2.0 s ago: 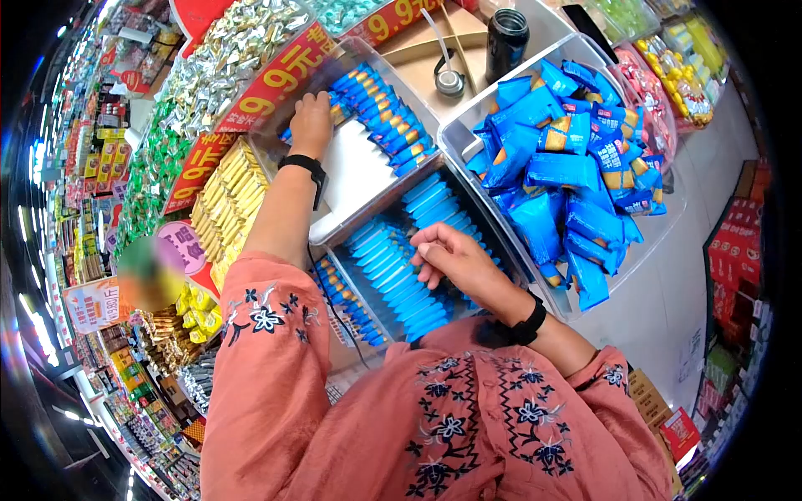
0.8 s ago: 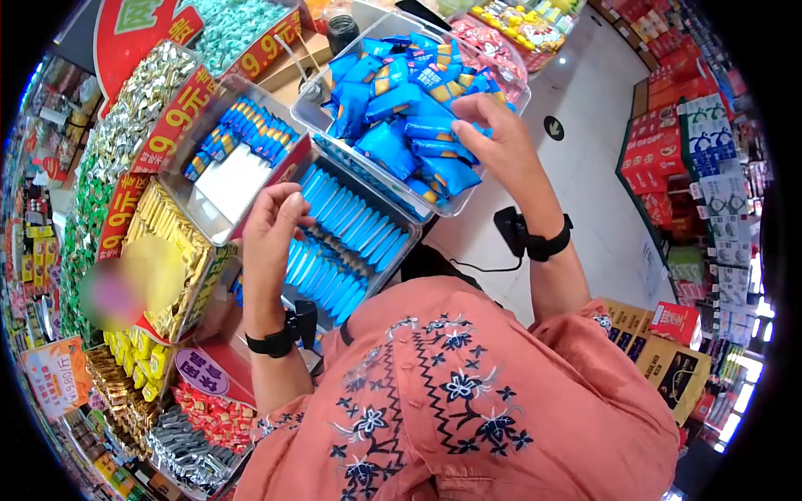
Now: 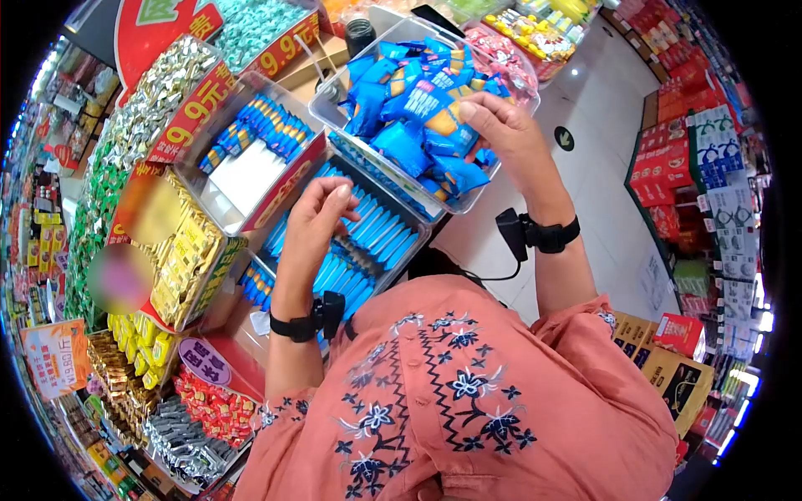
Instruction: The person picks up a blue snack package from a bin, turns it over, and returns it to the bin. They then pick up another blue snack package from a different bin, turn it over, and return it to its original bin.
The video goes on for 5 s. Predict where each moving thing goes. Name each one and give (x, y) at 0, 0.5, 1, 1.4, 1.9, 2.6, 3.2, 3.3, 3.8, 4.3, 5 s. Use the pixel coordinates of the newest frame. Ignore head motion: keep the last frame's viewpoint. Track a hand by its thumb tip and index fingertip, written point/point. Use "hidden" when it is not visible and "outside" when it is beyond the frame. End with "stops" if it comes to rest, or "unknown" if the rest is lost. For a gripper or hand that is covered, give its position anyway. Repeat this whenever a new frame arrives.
blue cracker packet: (441, 113) (352, 171) (316, 183) (296, 182) (220, 153) (224, 157) (222, 155) (222, 155) hidden hidden hidden
left hand: (343, 186)/(350, 185) (316, 173)/(321, 158) (290, 182)/(282, 150) (286, 193)/(284, 184) (211, 154)/(209, 156) (213, 161)/(212, 161) (210, 153)/(210, 154) (211, 152)/(210, 152) (217, 153)/(213, 150) (194, 88)/(190, 98) (348, 205)/(353, 206)
right hand: (465, 104)/(452, 113) (370, 148)/(362, 164) (330, 181)/(324, 164) (299, 182)/(299, 156) (296, 191)/(294, 171) (304, 196)/(299, 182) (304, 200)/(299, 187) (303, 200)/(298, 189) (301, 200)/(299, 196) (299, 214)/(295, 213) (460, 143)/(464, 124)

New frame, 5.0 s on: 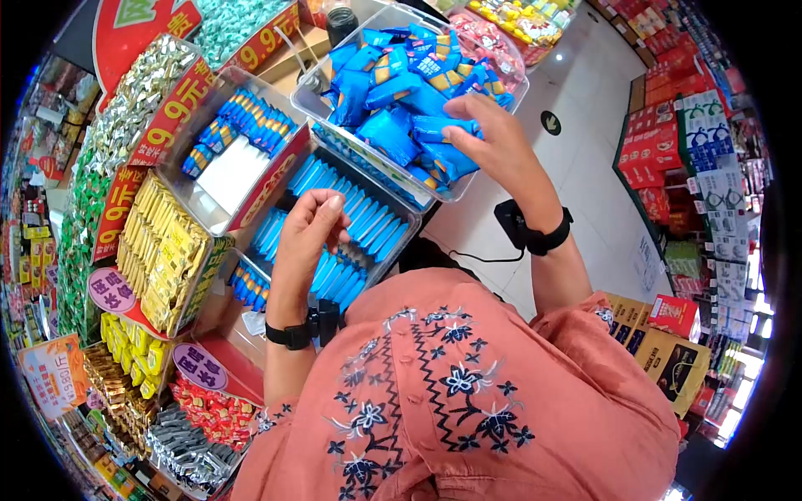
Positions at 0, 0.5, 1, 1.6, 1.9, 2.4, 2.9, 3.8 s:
blue cracker packet: (441, 129) (436, 105) (374, 159) (315, 170) (307, 189) (215, 133) (226, 138) hidden
left hand: (335, 198)/(340, 200) (340, 202)/(346, 205) (314, 159)/(335, 153) (294, 175)/(284, 149) (286, 194)/(285, 183) (208, 137)/(201, 137) (221, 144)/(219, 137) (216, 114)/(205, 113)
right hand: (450, 130)/(453, 110) (455, 119)/(457, 118) (387, 133)/(368, 154) (320, 159)/(313, 162) (298, 184)/(300, 182) (297, 198)/(294, 190) (299, 199)/(294, 197) (305, 218)/(306, 220)

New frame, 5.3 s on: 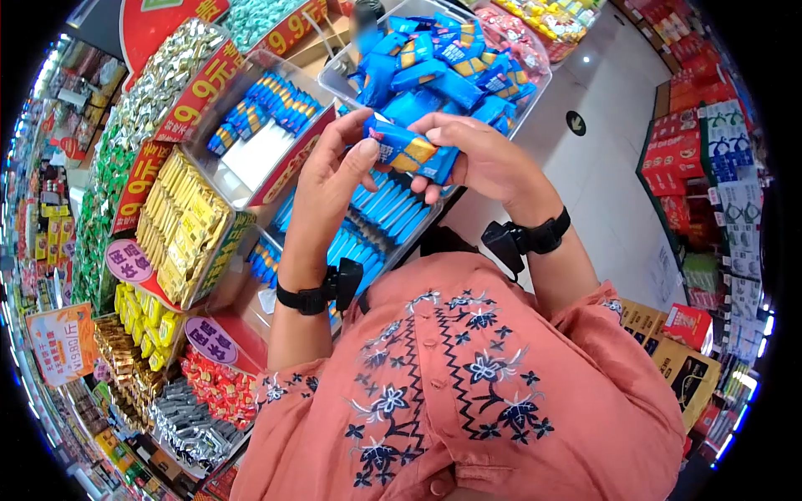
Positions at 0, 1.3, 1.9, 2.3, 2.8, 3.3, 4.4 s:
blue cracker packet: (409, 148) (306, 145) (250, 113) (257, 112) (255, 114) (248, 117) (258, 117)
left hand: (372, 141)/(375, 118) (287, 143)/(295, 138) (253, 123)/(245, 115) (253, 123)/(252, 112) (257, 117)/(251, 107) (236, 89)/(232, 92) (253, 122)/(252, 112)
right hand: (433, 125)/(408, 138) (339, 130)/(322, 144) (324, 149)/(316, 168) (325, 148)/(318, 170) (330, 155)/(323, 171) (334, 168)/(330, 183) (349, 176)/(345, 191)

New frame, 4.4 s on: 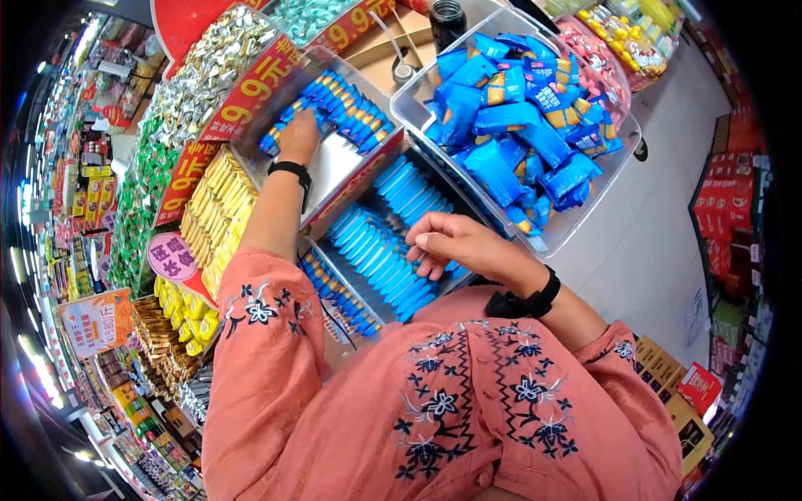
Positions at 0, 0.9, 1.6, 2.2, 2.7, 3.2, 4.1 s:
blue cracker packet: (316, 121) (345, 163) (343, 154) (297, 132) (309, 125) (313, 126) hidden
left hand: (311, 126)/(309, 115) (332, 170)/(333, 149) (329, 168)/(328, 165) (296, 144)/(291, 134) (308, 134)/(302, 124) (310, 135)/(301, 126) (390, 256)/(396, 253)
right hand: (419, 238)/(412, 246) (363, 171)/(360, 161) (372, 154)/(366, 153) (367, 183)/(361, 186) (372, 196)/(365, 196) (372, 201)/(366, 204) (459, 244)/(457, 237)

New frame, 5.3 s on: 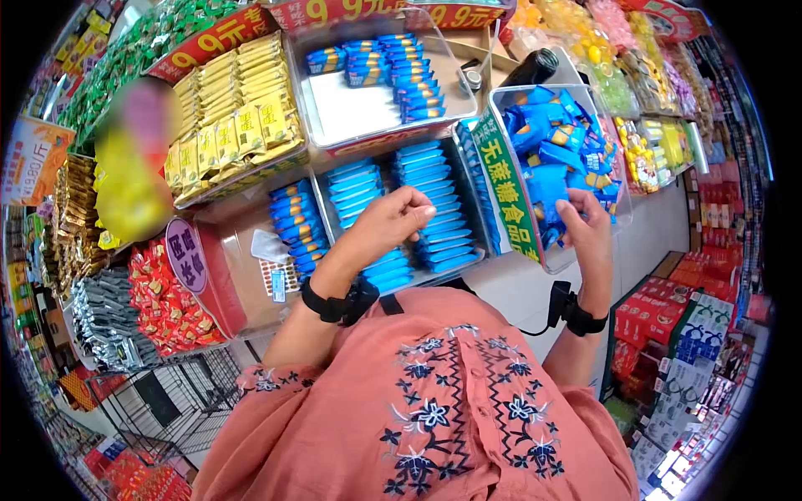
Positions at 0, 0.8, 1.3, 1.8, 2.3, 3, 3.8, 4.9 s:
blue cracker packet: (548, 190) (454, 159) (419, 158) (430, 155) (375, 28) (337, 60) (334, 64) hidden
left hand: (432, 211)/(430, 214) (442, 176)/(443, 168) (418, 162)/(430, 147) (420, 158)/(429, 150) (374, 38)/(358, 25) (332, 58)/(329, 58) (340, 58)/(332, 52) (510, 209)/(501, 209)
right hand: (563, 203)/(564, 194) (471, 189)/(467, 167) (471, 188)/(466, 174) (463, 172)/(451, 170) (452, 159)/(438, 158) (443, 166)/(429, 163) (442, 179)/(428, 178) (601, 226)/(605, 225)

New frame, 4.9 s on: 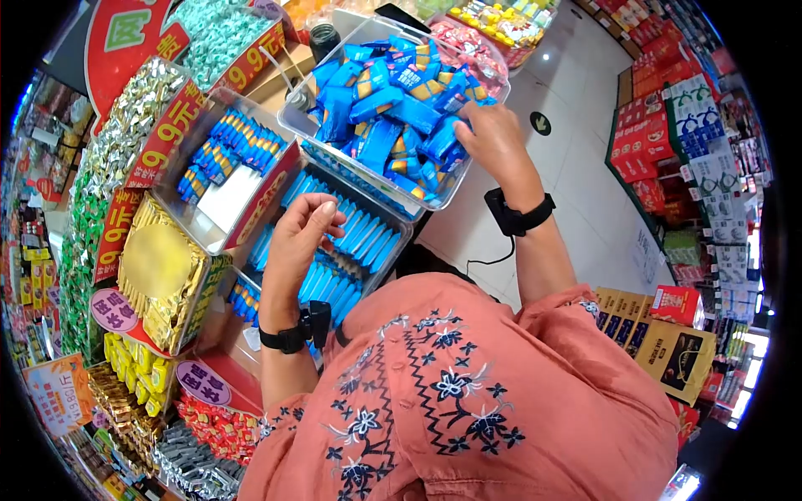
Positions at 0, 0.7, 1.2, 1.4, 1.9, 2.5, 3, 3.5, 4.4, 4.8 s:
blue cracker packet: (444, 137) (439, 140) (441, 141) (432, 135) (348, 160) (325, 167) (298, 179) (296, 197) (196, 174) (199, 175)
left hand: (328, 203)/(335, 203) (337, 207)/(342, 208) (332, 212)/(339, 214) (333, 208)/(342, 208) (314, 189)/(322, 180) (291, 193)/(303, 190) (277, 190)/(284, 185) (271, 204)/(266, 169) (191, 182)/(190, 184) (194, 179)/(194, 184)
right hand: (461, 124)/(468, 118) (462, 124)/(457, 121) (469, 128)/(469, 124) (466, 124)/(470, 119) (381, 153)/(386, 151) (358, 159)/(362, 162) (328, 180)/(329, 182) (311, 197)/(320, 192) (289, 203)/(287, 194) (292, 206)/(290, 196)

